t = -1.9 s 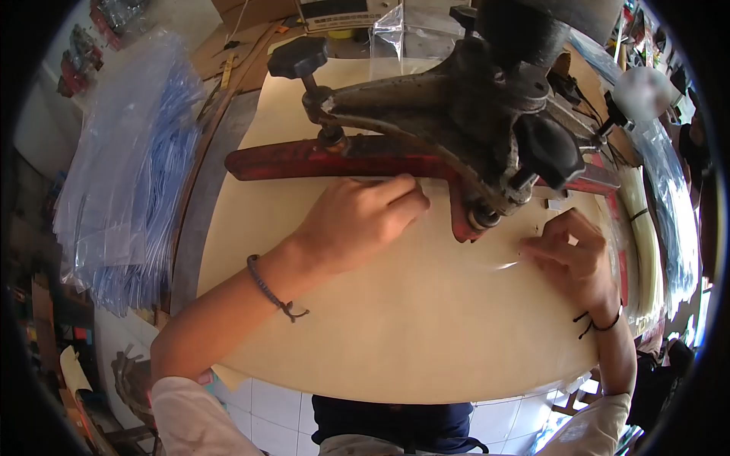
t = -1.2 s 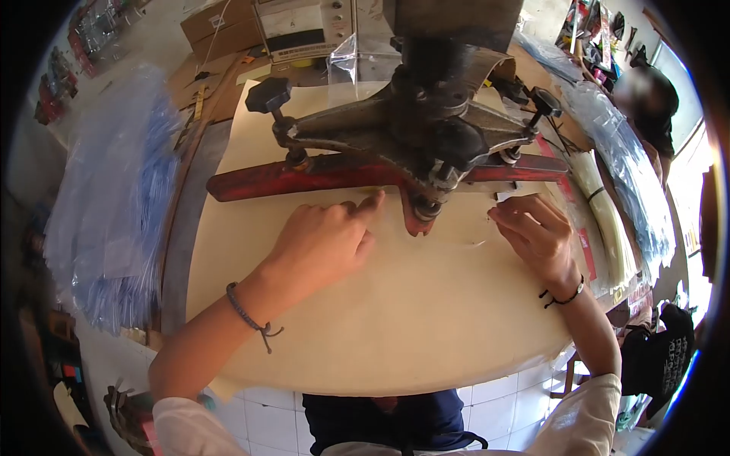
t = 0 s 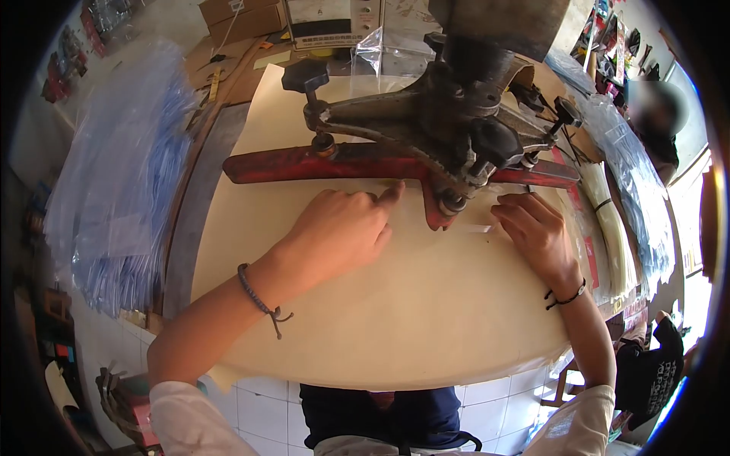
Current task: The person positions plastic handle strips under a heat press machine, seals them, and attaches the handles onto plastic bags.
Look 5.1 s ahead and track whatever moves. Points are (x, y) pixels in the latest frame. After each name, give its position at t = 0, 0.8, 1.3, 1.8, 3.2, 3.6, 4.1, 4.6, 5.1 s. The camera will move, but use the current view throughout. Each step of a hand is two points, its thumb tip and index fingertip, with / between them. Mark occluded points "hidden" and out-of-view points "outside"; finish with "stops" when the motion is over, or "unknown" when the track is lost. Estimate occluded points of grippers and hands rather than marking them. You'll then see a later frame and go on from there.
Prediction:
left hand: (371, 227)/(392, 182) (366, 229)/(391, 182) (367, 228)/(389, 183) (366, 229)/(388, 184) (371, 227)/(392, 183) (377, 227)/(394, 188) (356, 380)/(317, 324) (321, 360)/(317, 330) (345, 387)/(314, 364)
right hand: (503, 218)/(499, 209) (504, 221)/(500, 209) (505, 218)/(503, 209) (505, 218)/(501, 210) (503, 218)/(502, 207) (507, 230)/(502, 217) (488, 374)/(529, 312) (497, 354)/(517, 328) (498, 350)/(512, 331)

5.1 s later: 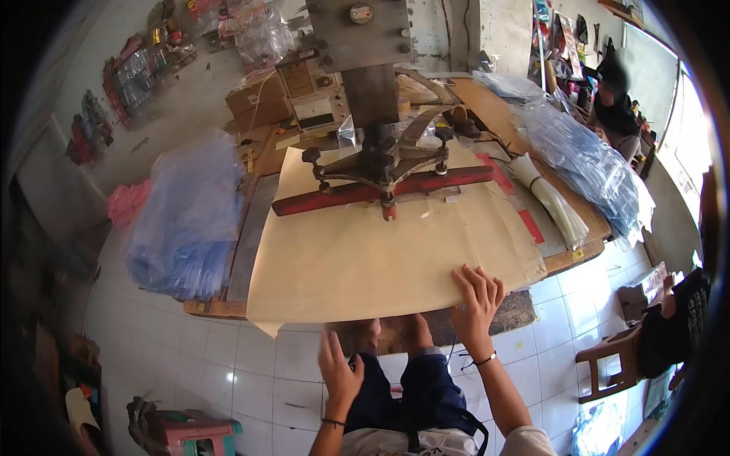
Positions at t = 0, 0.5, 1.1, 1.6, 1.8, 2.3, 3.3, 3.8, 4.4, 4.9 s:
left hand: (358, 357)/(332, 333) (412, 415)/(413, 408) unknown

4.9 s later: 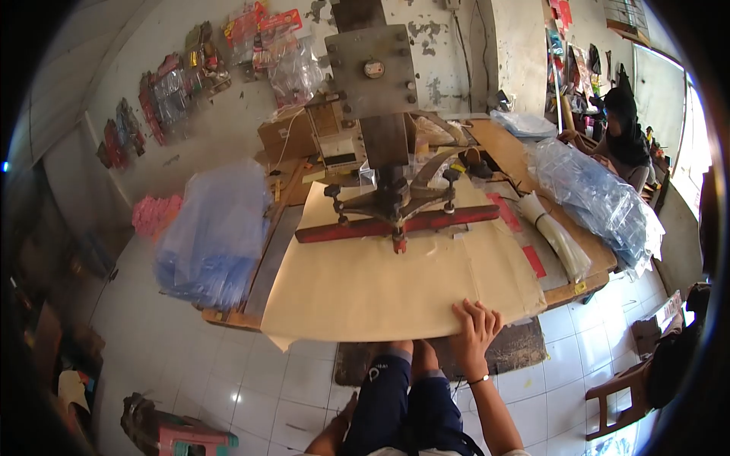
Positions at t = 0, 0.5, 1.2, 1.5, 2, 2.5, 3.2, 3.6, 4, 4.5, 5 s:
left hand: (364, 382)/(370, 379) (370, 383)/(378, 383) (392, 401)/(385, 379) (391, 389)/(384, 370) (381, 386)/(376, 370) (381, 384)/(376, 370) (376, 404)/(381, 401) (389, 287)/(390, 280) (373, 254)/(380, 242) (368, 248)/(379, 233) (371, 246)/(381, 234)
right hand: (460, 325)/(456, 309) (459, 321)/(456, 310) (462, 322)/(458, 313) (457, 324)/(456, 313) (456, 325)/(456, 313) (460, 322)/(457, 311) (458, 319)/(457, 305) (460, 297)/(462, 286) (452, 238)/(448, 233) (445, 235)/(441, 229) (444, 236)/(440, 231)

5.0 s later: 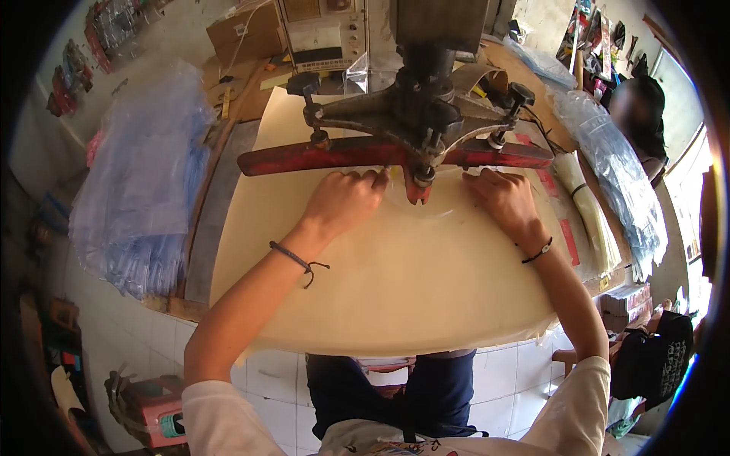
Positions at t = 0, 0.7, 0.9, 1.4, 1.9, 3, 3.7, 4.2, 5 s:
clear plastic handle strip: (431, 215) (430, 209) (428, 208) (415, 202) (411, 205) (400, 205) (393, 215) (418, 274) (417, 284)
clear plastic bag: (374, 82) (368, 88) (367, 82) (363, 78) (352, 90) (330, 121) (306, 173) (297, 253) (297, 278)
left hand: (363, 189)/(379, 171) (370, 185)/(373, 175) (369, 181)/(373, 170) (361, 175)/(358, 164) (353, 197)/(351, 177) (331, 187)/(328, 180) (312, 222)/(305, 224) (355, 351)/(368, 294) (346, 344)/(372, 321)
right hand: (474, 188)/(469, 179) (473, 193)/(468, 181) (471, 194)/(468, 184) (470, 186)/(467, 180) (467, 185)/(463, 178) (454, 177)/(455, 176) (445, 187)/(433, 179) (441, 193)/(436, 184) (432, 199)/(423, 183)

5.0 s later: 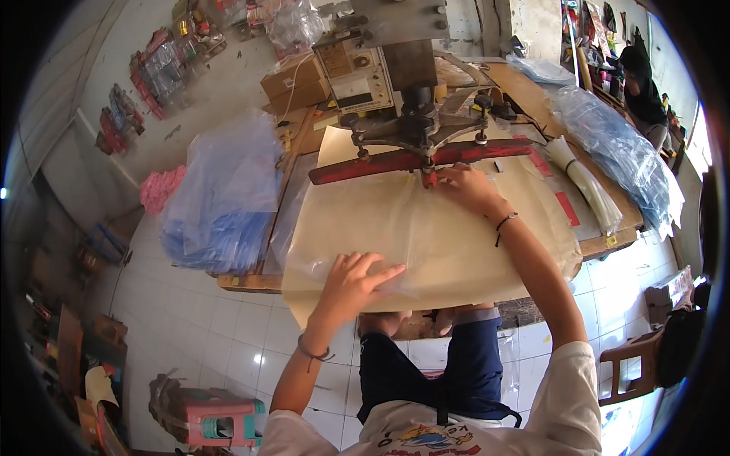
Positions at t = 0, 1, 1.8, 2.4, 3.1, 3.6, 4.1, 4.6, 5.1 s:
clear plastic handle strip: (439, 249) (448, 248) (445, 248) (436, 245) (438, 258) (428, 257) (417, 274) (402, 283) (397, 287)
clear plastic bag: (351, 230) (357, 228) (354, 218) (350, 216) (350, 229) (346, 224) (339, 233) (335, 232) (331, 232)
left hand: (386, 291)/(403, 266) (383, 274)/(407, 256) (362, 259)/(387, 246) (349, 252)/(368, 238) (360, 276)/(378, 262) (341, 269)/(355, 254) (330, 278)/(330, 267) (334, 283)/(320, 271) (332, 284)/(318, 272)
right hand: (442, 186)/(434, 177) (440, 187)/(445, 182) (437, 186)/(440, 173) (441, 185)/(440, 181) (438, 190)/(437, 183) (435, 193)/(426, 183) (434, 196)/(436, 182) (436, 198)/(425, 183) (432, 207)/(419, 188)

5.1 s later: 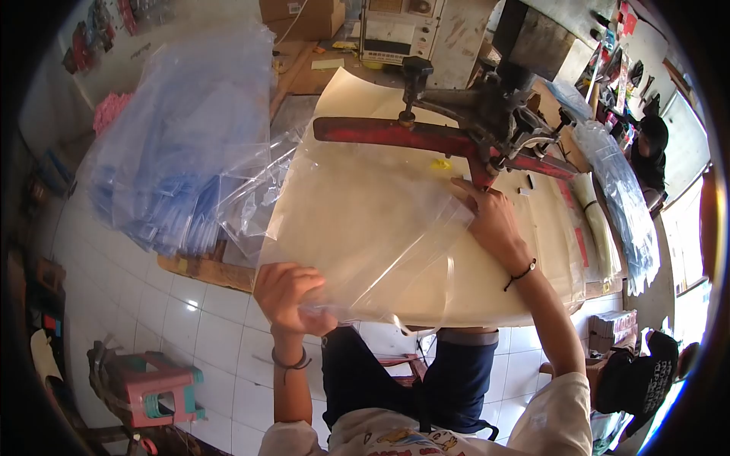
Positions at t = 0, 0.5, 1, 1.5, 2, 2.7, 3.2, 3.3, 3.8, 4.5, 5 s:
clear plastic handle strip: (440, 324) (432, 333) (437, 333) (435, 330) (434, 327) (434, 326) (432, 326) (433, 325) (421, 326) (416, 322) (417, 313)
clear plastic bag: (348, 226) (346, 231) (351, 231) (356, 232) (359, 229) (359, 224) (365, 222) (366, 220) (365, 218) (360, 218) (357, 216)
left hand: (345, 307)/(317, 280) (330, 299)/(317, 281) (332, 299)/(316, 280) (334, 301)/(315, 280) (330, 296)/(316, 280) (333, 296)/(316, 279) (332, 299)/(315, 278) (336, 298)/(317, 278) (330, 303)/(312, 278) stops
right hand: (465, 210)/(454, 182) (456, 214)/(449, 174) (454, 195)/(450, 167) (451, 195)/(444, 174) (454, 198)/(438, 180) (452, 198)/(438, 179) (457, 201)/(441, 187) (456, 200)/(441, 185) (443, 188)/(450, 161) (444, 186)/(454, 163) (448, 186)/(452, 171)

